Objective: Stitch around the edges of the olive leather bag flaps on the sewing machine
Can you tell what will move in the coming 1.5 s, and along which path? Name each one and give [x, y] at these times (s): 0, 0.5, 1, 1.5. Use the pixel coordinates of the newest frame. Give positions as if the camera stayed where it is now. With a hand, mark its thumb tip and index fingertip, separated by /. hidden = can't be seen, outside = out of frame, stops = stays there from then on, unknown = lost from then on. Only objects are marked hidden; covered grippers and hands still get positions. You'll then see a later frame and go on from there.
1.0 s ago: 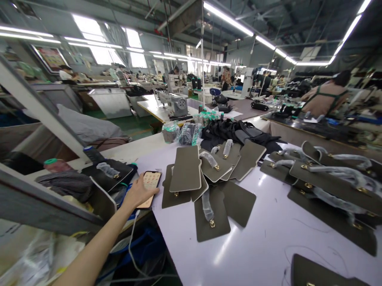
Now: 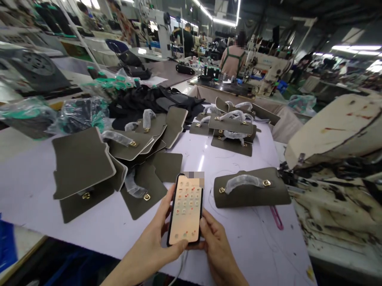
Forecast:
left hand: [186, 234]/[172, 188] [184, 217]/[176, 188] [183, 205]/[177, 188] [193, 201]/[182, 187]

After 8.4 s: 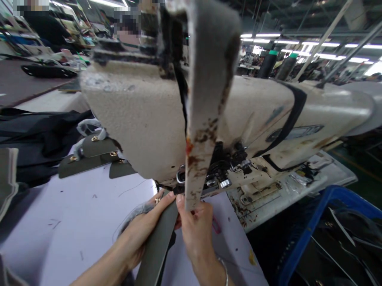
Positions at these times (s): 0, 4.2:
olive leather bag flap with wrapped handle: [153, 234] [148, 183]
left hand: [178, 198]/[174, 197] outside
right hand: [180, 196]/[174, 216] outside

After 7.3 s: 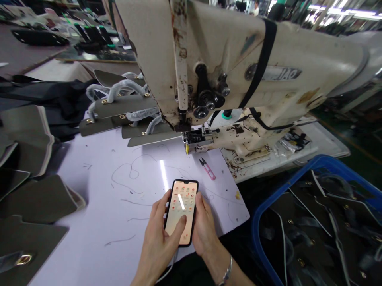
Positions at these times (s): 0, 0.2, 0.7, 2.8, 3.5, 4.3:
left hand: [182, 213]/[172, 192] [183, 214]/[171, 192] [170, 208]/[169, 193] unknown
right hand: [201, 193]/[186, 193] [200, 193]/[186, 194] [199, 194]/[185, 196] [205, 193]/[195, 191] [203, 192]/[191, 196] [204, 192]/[191, 197]

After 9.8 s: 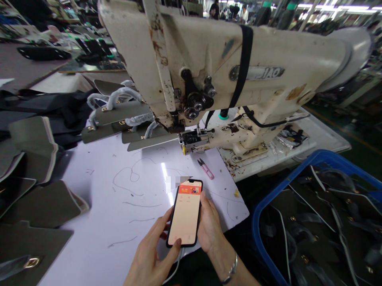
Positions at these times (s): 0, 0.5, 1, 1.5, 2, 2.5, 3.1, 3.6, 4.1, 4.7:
left hand: [176, 237]/[172, 209] [175, 237]/[171, 209] [173, 222]/[170, 204] [175, 200]/[172, 193] [167, 202]/[172, 197] [177, 207]/[174, 200] [173, 208]/[173, 202] [179, 207]/[177, 201] [178, 208]/[175, 200] [176, 209]/[173, 201]

